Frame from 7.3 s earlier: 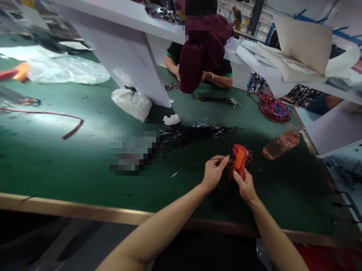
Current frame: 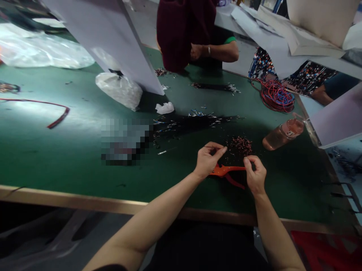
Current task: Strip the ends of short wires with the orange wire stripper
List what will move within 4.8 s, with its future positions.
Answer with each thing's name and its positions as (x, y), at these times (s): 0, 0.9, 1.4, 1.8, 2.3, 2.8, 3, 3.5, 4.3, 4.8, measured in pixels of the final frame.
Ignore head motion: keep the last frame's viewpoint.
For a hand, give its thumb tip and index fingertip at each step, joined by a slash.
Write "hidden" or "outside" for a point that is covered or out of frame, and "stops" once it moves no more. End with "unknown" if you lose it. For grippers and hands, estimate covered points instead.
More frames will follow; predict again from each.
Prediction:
orange wire stripper: (226, 172) (222, 171) (234, 150) (235, 150) (233, 150) (237, 151) (237, 152) (244, 152) (235, 152) (237, 153)
short black wire: (195, 148) (185, 142) (183, 145) (190, 149) (193, 154) (196, 155) (196, 155) (194, 154) (195, 156) (196, 157)
left hand: (227, 149)/(223, 149) (215, 137)/(210, 139) (215, 137)/(211, 140) (222, 142)/(218, 145) (225, 147)/(223, 149) (228, 151)/(226, 151) (229, 151)/(226, 152) (227, 148)/(224, 150) (230, 150)/(226, 152) (230, 152)/(227, 153)
right hand: (246, 159)/(243, 163) (228, 179)/(229, 165) (229, 165)/(229, 158) (227, 163)/(226, 158) (225, 164)/(225, 159) (229, 163)/(230, 163) (230, 163)/(231, 167) (237, 161)/(233, 158) (227, 166)/(228, 159) (229, 165)/(230, 170)

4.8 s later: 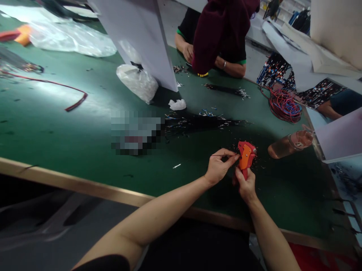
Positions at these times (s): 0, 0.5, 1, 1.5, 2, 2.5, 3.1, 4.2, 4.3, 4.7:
orange wire stripper: (245, 157) (256, 158) (257, 159) (241, 161) (238, 161) (240, 162) (247, 158) (239, 173) stops
short black wire: (206, 157) (206, 151) (214, 146) (201, 135) (203, 136) (204, 136) (198, 134) (212, 150) (213, 151) (199, 141)
left hand: (239, 156)/(236, 157) (239, 154)/(233, 155) (238, 152)/(234, 151) (224, 137)/(219, 136) (227, 139)/(221, 138) (228, 141)/(223, 139) (223, 135)/(217, 135) (236, 153)/(237, 159) (236, 153)/(237, 160) (223, 138)/(222, 144)
right hand: (236, 169)/(236, 174) (248, 165)/(245, 159) (248, 168)/(244, 161) (236, 175)/(233, 163) (234, 174)/(231, 169) (234, 174)/(234, 178) (240, 172)/(239, 161) (247, 163)/(244, 166) (248, 163)/(245, 165) (259, 158)/(259, 156)

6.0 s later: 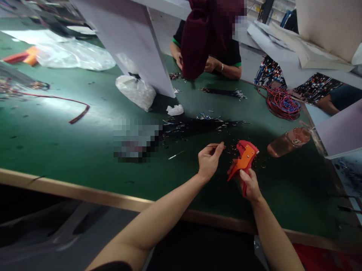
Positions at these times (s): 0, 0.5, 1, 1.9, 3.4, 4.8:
orange wire stripper: (244, 160) (242, 159) (243, 158) (247, 159) (246, 159) (255, 162)
short black wire: (196, 148) (203, 156) (208, 156) (211, 159) (208, 162) (210, 149)
left hand: (223, 144)/(223, 147) (231, 152)/(231, 155) (234, 154)/(234, 156) (236, 159)/(238, 161) (234, 159)/(237, 160) (232, 150)/(230, 154)
right hand: (239, 171)/(233, 165) (235, 171)/(234, 165) (236, 169)/(233, 166) (240, 168)/(238, 173) (239, 169)/(236, 166) (245, 167)/(242, 162)

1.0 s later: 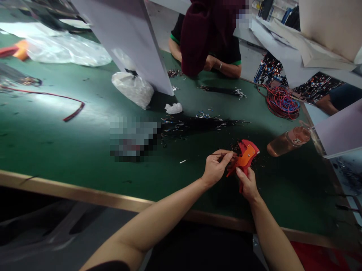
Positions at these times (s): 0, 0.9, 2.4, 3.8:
orange wire stripper: (245, 158) (248, 160) (248, 159) (257, 163)
short black wire: (208, 156) (211, 158) (208, 161) (210, 149)
right hand: (236, 169)/(233, 165) (240, 168)/(238, 173) (239, 168)/(235, 166) (246, 167)/(242, 162)

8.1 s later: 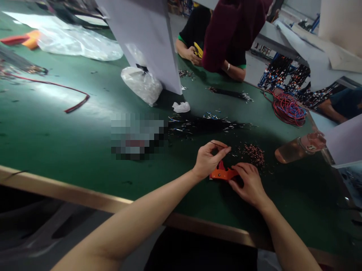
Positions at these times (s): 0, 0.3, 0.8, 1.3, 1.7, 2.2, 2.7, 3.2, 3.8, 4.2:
short black wire: (206, 142) (214, 149) (209, 146) (199, 138) stops
left hand: (231, 149)/(227, 149) (237, 161)/(235, 161) (232, 152)/(231, 157) (224, 139)/(221, 145) (224, 140)/(222, 146) (223, 140)/(220, 145) (222, 140)/(219, 144) (225, 140)/(221, 145) (222, 139)/(220, 145) (220, 138)/(218, 145)
right hand: (231, 179)/(231, 168) (240, 170)/(238, 168) (252, 165)/(248, 168) (261, 157)/(260, 153) (256, 159)/(255, 155) (251, 161)/(249, 157) (247, 163)/(243, 161) (244, 164)/(240, 163) (231, 183)/(232, 168) (236, 177)/(233, 164)

